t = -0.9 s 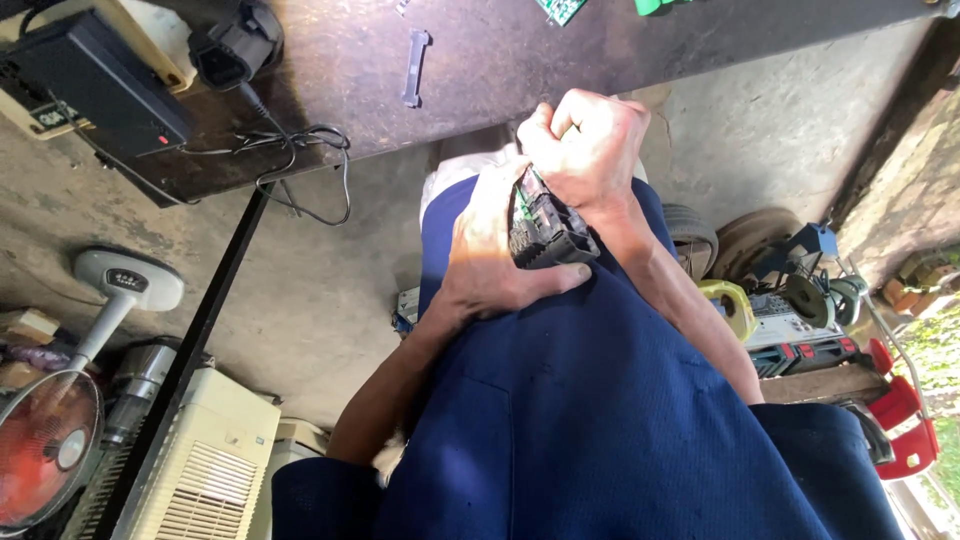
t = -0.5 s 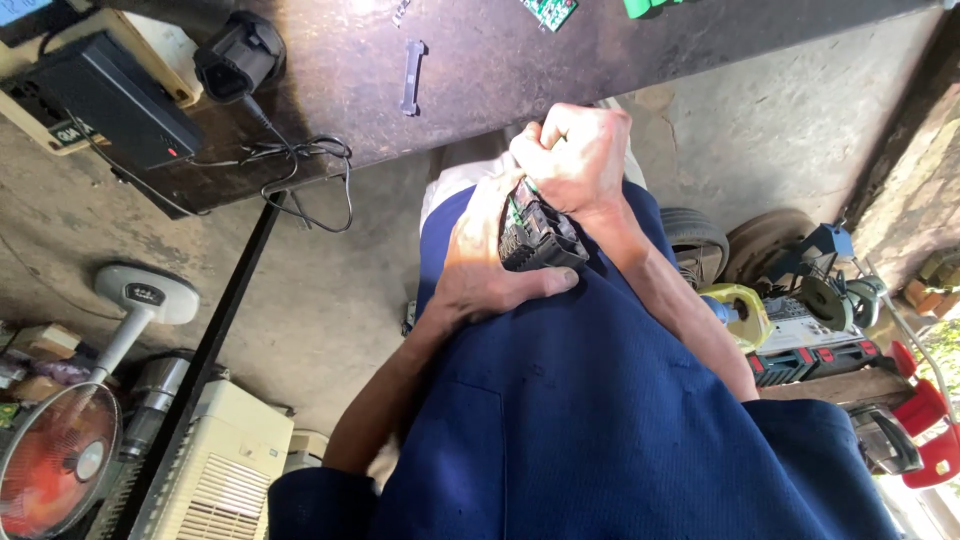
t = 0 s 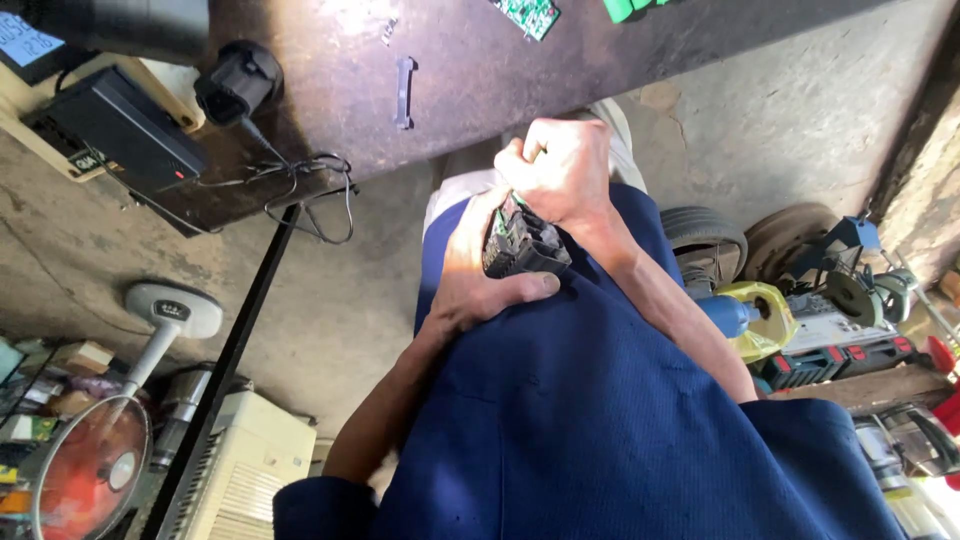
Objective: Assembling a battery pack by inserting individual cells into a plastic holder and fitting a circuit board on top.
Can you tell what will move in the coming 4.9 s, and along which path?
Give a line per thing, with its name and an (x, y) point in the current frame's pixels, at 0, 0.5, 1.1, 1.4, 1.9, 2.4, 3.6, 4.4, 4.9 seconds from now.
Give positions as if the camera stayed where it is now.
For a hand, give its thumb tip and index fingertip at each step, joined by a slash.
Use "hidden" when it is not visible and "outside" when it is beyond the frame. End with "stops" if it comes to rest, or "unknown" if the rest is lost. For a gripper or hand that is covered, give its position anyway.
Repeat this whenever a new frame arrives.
black plastic cell holder with circuit board: (523, 241) (523, 227) (535, 195) (527, 194) (521, 220) (528, 228) (519, 245) (471, 95) (471, 88)
joined pair of green battery cells: hidden hidden hidden hidden hidden hidden hidden (626, 58) (608, 39)
left hand: (569, 284)/(521, 172) (551, 262)/(547, 171) (545, 260)/(484, 152) (563, 224)/(520, 145) (539, 244)/(525, 185) (545, 238)/(529, 191) (524, 238)/(533, 235) (493, 131)/(469, 54) (517, 133)/(414, 78)
right hand: (517, 137)/(540, 168) (519, 120)/(551, 147) (550, 115)/(583, 135) (536, 120)/(575, 143) (514, 151)/(540, 166) (521, 147)/(539, 168) (535, 158)/(536, 169) outside/(645, 34) (619, 39)/(647, 33)

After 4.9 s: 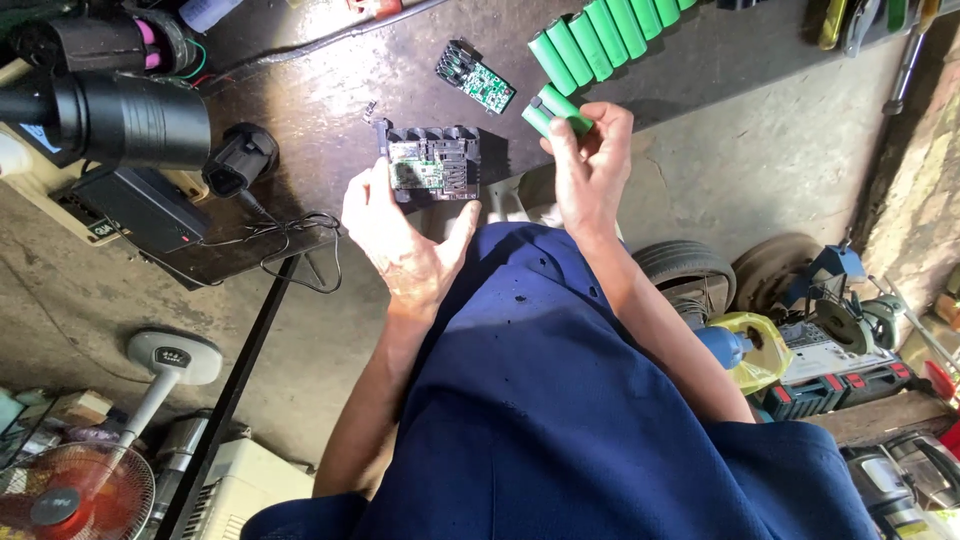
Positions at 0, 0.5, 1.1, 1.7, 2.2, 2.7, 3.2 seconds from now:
black plastic cell holder with circuit board: (434, 165) (436, 162) (432, 163) (449, 223) (469, 240) (458, 216) (430, 176)
left hand: (477, 199)/(384, 160) (484, 177)/(383, 142) (493, 180)/(371, 137) (487, 273)/(397, 189) (501, 301)/(440, 194) (485, 259)/(409, 183) (463, 218)/(408, 163)
right hand: (561, 119)/(587, 112) (542, 132)/(564, 104) (536, 126)/(561, 101) (520, 201)/(534, 154) (468, 304)/(467, 186) (491, 260)/(484, 165) (492, 209)/(512, 154)

